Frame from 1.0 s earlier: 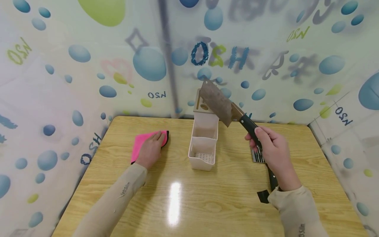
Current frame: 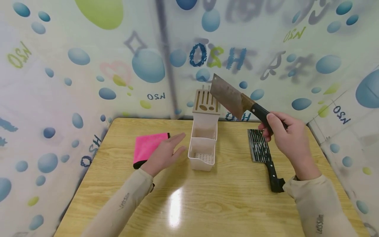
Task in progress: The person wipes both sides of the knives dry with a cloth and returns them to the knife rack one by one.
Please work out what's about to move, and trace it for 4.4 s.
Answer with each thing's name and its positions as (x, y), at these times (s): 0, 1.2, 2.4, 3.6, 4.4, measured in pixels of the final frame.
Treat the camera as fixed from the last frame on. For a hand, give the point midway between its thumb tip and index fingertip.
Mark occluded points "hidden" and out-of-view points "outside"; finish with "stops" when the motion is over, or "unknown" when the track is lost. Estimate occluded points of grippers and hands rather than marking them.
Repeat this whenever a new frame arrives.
plain steel cleaver with black handle: (242, 103) (249, 98) (237, 90) (228, 92) (226, 90)
left hand: (182, 141) (191, 145) stops
right hand: (261, 116) (271, 103) (258, 85) (238, 85) (235, 78)

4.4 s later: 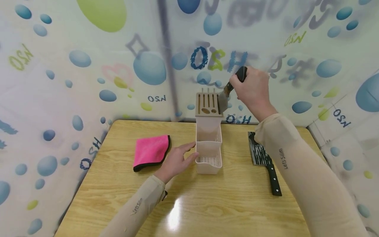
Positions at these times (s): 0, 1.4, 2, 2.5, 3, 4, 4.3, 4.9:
left hand: (194, 148) (195, 149) (194, 149) (195, 148) (195, 148) (171, 148) (161, 148) (149, 147)
right hand: (237, 81) (225, 83) (223, 86) (224, 87) (224, 96) (248, 122) (254, 132) (265, 156)

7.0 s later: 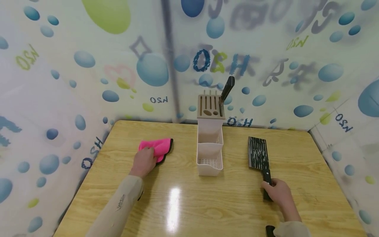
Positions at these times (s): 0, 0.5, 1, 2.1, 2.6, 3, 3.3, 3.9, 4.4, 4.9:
pink cloth with black trim: (158, 149) (160, 149) (163, 148) (168, 146) (170, 142) (172, 139) (174, 137) (177, 131) (184, 124) (187, 122)
black cleaver with striped blade: (261, 161) (260, 159) (257, 153) (251, 138) (245, 135) (240, 134) (236, 134) (222, 133) (214, 135) (210, 137)
left hand: (151, 157) (150, 157) (153, 155) (158, 154) (160, 150) (162, 144) (163, 140) (167, 134) (172, 127) (181, 121)
right hand: (262, 185) (261, 180) (259, 172) (254, 163) (249, 163) (245, 163) (241, 163) (230, 161) (222, 163) (218, 165)

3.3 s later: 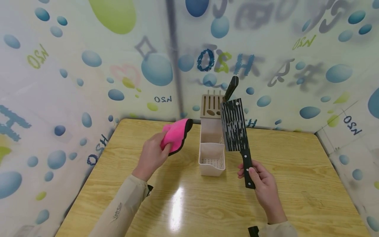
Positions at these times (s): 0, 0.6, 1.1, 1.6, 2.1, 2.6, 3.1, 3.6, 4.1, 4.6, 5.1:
pink cloth with black trim: (175, 136) (178, 130) (185, 123) (188, 121) (187, 121) (184, 119) (186, 121) (183, 115) (184, 114) (183, 114) (185, 120)
black cleaver with striped blade: (237, 134) (224, 133) (215, 135) (211, 137) (209, 137) (209, 138) (208, 138) (206, 139) (207, 137) (208, 136) (210, 134)
left hand: (166, 139) (170, 133) (175, 126) (184, 121) (187, 122) (183, 120) (186, 122) (183, 115) (187, 113) (187, 112) (192, 119)
right hand: (243, 164) (232, 162) (224, 163) (220, 166) (218, 165) (218, 166) (218, 165) (218, 166) (218, 163) stops

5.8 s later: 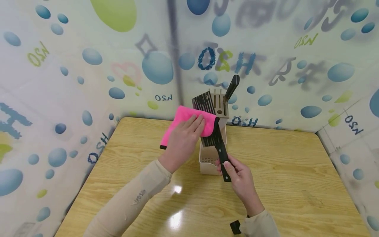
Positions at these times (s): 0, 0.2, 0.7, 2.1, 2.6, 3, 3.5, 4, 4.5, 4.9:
black cleaver with striped blade: (214, 133) (214, 132) (210, 114) (212, 115) (212, 115) (210, 113) (211, 113) (207, 109) (204, 108) (207, 108)
left hand: (199, 125) (200, 127) (203, 133) (207, 136) (205, 135) (204, 132) (204, 131) (203, 129) stops
right hand: (218, 158) (219, 157) (220, 154) (222, 151) (222, 151) (221, 152) (222, 152) (219, 154) (218, 155) (220, 153)

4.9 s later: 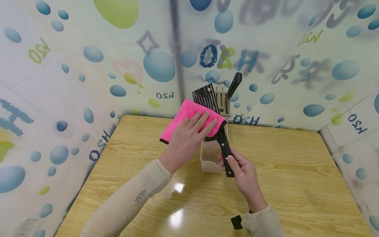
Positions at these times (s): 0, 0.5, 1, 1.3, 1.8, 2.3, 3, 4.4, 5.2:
pink cloth with black trim: (192, 120) (190, 123) (190, 126) (190, 126) (192, 128) (188, 124) (182, 118) (179, 114) (174, 109)
black cleaver with striped blade: (209, 107) (216, 112) (224, 113) (224, 113) (221, 114) (219, 114) (215, 120) (208, 125) (204, 128)
left hand: (205, 126) (203, 128) (203, 130) (203, 131) (206, 134) (201, 129) (195, 119) (191, 112) (184, 105)
right hand: (222, 151) (226, 149) (231, 146) (230, 146) (228, 146) (227, 148) (223, 152) (220, 154) (217, 155)

